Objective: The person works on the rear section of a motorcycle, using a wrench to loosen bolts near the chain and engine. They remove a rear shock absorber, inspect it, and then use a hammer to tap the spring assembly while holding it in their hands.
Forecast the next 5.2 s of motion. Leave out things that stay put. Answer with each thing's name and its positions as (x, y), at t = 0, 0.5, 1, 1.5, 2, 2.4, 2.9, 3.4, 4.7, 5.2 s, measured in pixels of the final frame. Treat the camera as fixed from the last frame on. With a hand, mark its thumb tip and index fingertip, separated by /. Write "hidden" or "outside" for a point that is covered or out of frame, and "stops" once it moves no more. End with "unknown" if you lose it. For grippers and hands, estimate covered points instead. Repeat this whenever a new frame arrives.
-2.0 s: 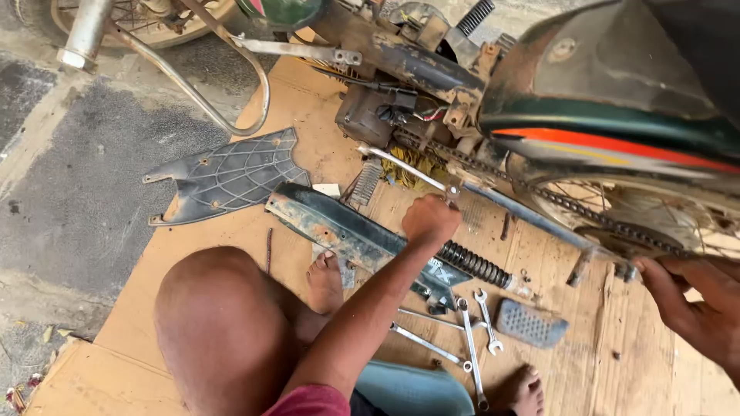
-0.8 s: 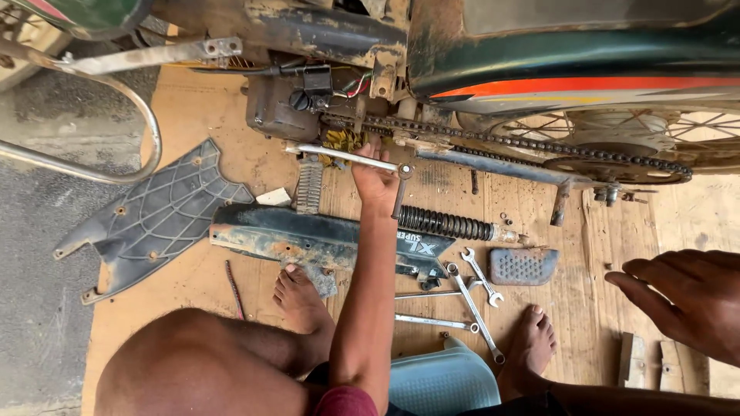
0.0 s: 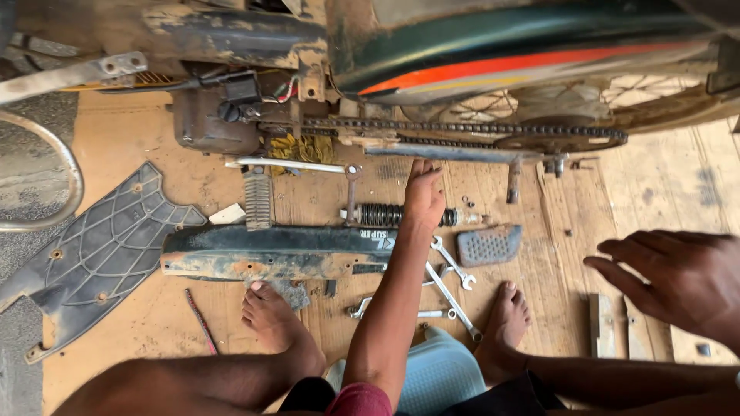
left hand: (439, 171)/(428, 147) (451, 180)/(439, 148) (488, 161)/(463, 124) (487, 167)/(465, 115) (476, 178)/(464, 121) (451, 162)/(433, 120) (457, 170)/(427, 113) (433, 153)/(424, 120) (418, 138)/(420, 123) (413, 133)/(432, 135)
right hand: (599, 265)/(607, 254) (621, 266)/(626, 247) (622, 259)/(625, 234) (634, 248)/(631, 231) (624, 246)/(631, 232) (628, 250)/(632, 227) (630, 252)/(622, 227) (632, 247)/(627, 219) (619, 218)/(645, 207) unknown

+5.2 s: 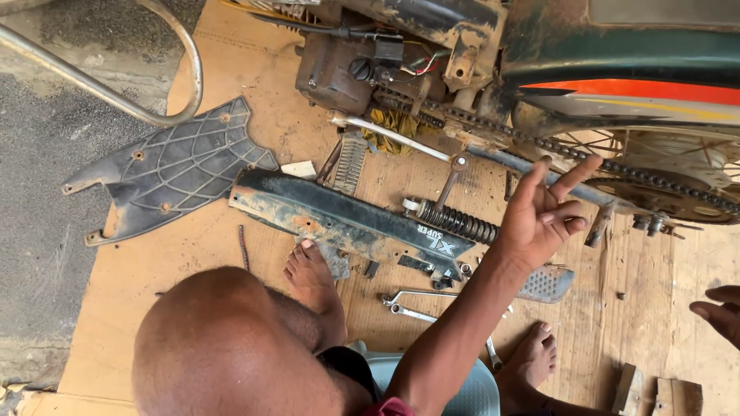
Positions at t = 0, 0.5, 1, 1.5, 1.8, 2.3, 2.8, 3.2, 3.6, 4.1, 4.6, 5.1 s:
red and green wires with connectors: (423, 66) (423, 66) (423, 66) (423, 66) (423, 66) (407, 86) hidden hidden hidden hidden (422, 89) (420, 96)
left hand: (539, 163)/(557, 171) (518, 159)/(555, 153) (490, 187)/(498, 191) (390, 177)/(400, 184) (378, 127)/(384, 123) (374, 152)/(400, 96) (413, 107)/(409, 93) (417, 96)/(430, 65) (403, 70)/(400, 73) (412, 84)/(412, 66) (408, 104)/(408, 84) (390, 103)/(399, 91)

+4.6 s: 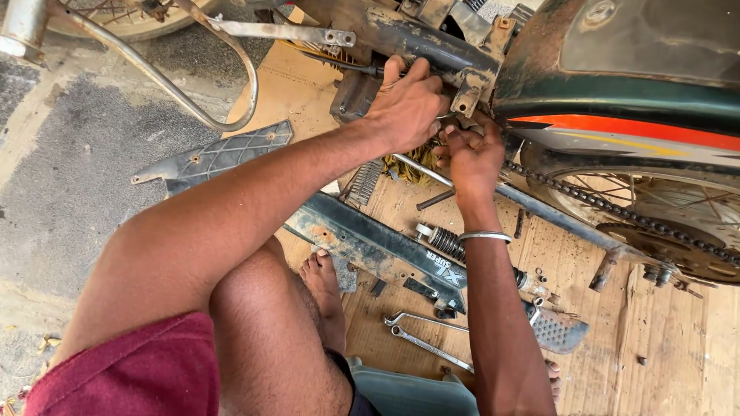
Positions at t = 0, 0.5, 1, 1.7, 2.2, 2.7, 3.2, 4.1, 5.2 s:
left hand: (432, 129)/(435, 112) (418, 127)/(427, 119) (437, 131)/(434, 104) (436, 121)/(429, 116) (429, 130)/(431, 113) (422, 107)/(435, 100) (429, 109)/(434, 96) (439, 98)/(455, 93) (433, 110)/(435, 102)
right hand: (450, 128)/(467, 113) (462, 135)/(466, 113) (461, 126)/(458, 117) (461, 127)/(462, 119) (455, 129)/(459, 112) (458, 133)/(470, 119) (459, 131)/(468, 119) (450, 120)/(451, 127) (442, 125)/(448, 129)

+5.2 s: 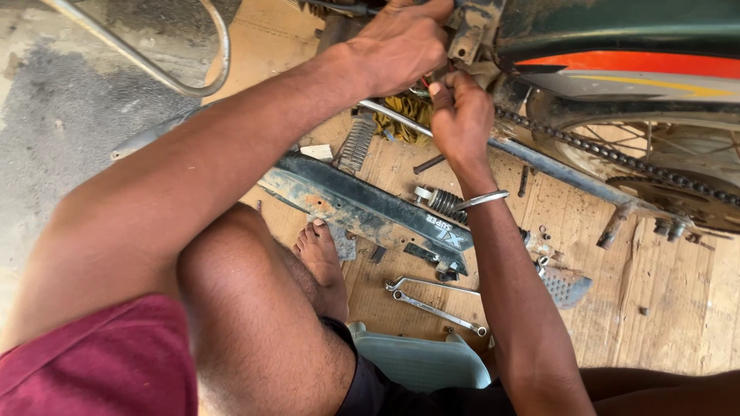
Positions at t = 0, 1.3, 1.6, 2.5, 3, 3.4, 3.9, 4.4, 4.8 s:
red and green wires with connectors: (425, 81) (449, 82) hidden hidden (448, 55) (464, 54) (443, 59) (458, 84) (472, 82)
left hand: (424, 67)/(426, 59) (424, 63)/(422, 50) (422, 63)/(421, 52) (433, 62)/(442, 53) (442, 46)/(434, 41) (460, 48)/(455, 34) (429, 52)/(429, 36) (447, 80)/(441, 51) (427, 111)/(440, 66)
right hand: (435, 85)/(442, 89) (438, 85)/(447, 82) (443, 81)/(445, 79) (434, 87)/(438, 82) (445, 64)/(446, 66) (454, 63)/(455, 62) (444, 65)/(446, 62) (468, 90)/(474, 101) (504, 130)/(510, 132)

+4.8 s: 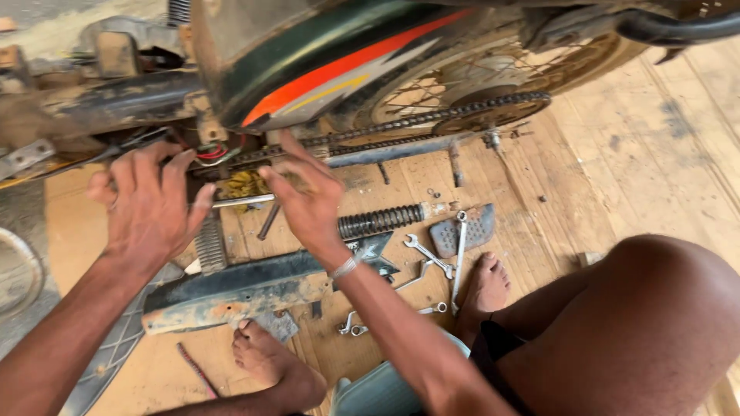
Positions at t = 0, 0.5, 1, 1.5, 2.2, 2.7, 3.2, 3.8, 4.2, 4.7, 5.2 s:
left hand: (209, 194)/(183, 156) (258, 238)/(262, 211) (248, 249)/(265, 220) (232, 251)/(270, 216) (255, 259)/(264, 214) (252, 273)/(231, 262) (206, 270)/(223, 244) (157, 354)/(164, 326) (164, 337)/(170, 303) (168, 290)/(174, 261) (179, 282)/(183, 256)
right hand: (264, 172)/(272, 168) (399, 220)/(400, 222) (395, 227)/(402, 198) (394, 220)/(386, 202) (395, 221)/(389, 201) (395, 226)/(388, 200) (397, 225)/(389, 199) (400, 219)/(398, 188) (400, 216)/(393, 194) (398, 222)/(393, 202) (397, 218)/(388, 204)

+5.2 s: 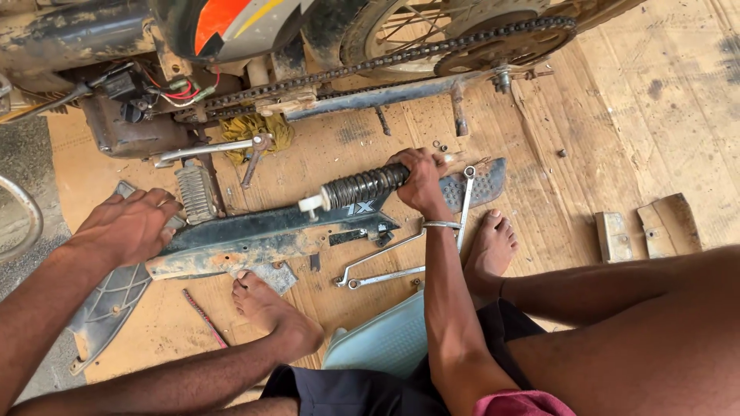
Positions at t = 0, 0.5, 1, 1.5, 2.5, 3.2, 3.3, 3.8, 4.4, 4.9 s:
coil-spring shock absorber: (377, 184) (356, 172) (361, 160) (380, 149) (369, 161) (357, 149) (349, 152) (391, 135) (354, 167) (323, 190)
left hand: (167, 235)/(173, 209) (164, 242)/(172, 215) (160, 246)/(171, 219) (164, 238)/(175, 218) (167, 245)/(173, 223) (164, 253)/(174, 224) (165, 248)/(174, 223) (179, 172)/(182, 139) (262, 250)/(264, 216) (259, 261)/(253, 241)
right hand: (401, 181)/(392, 165) (359, 197)/(358, 161) (362, 192)/(364, 157) (352, 188)/(362, 149) (341, 189)/(357, 147) (334, 189)/(343, 142) (337, 190)/(338, 140) (364, 149)/(391, 105) (380, 186)/(377, 137) (445, 179)/(381, 96)

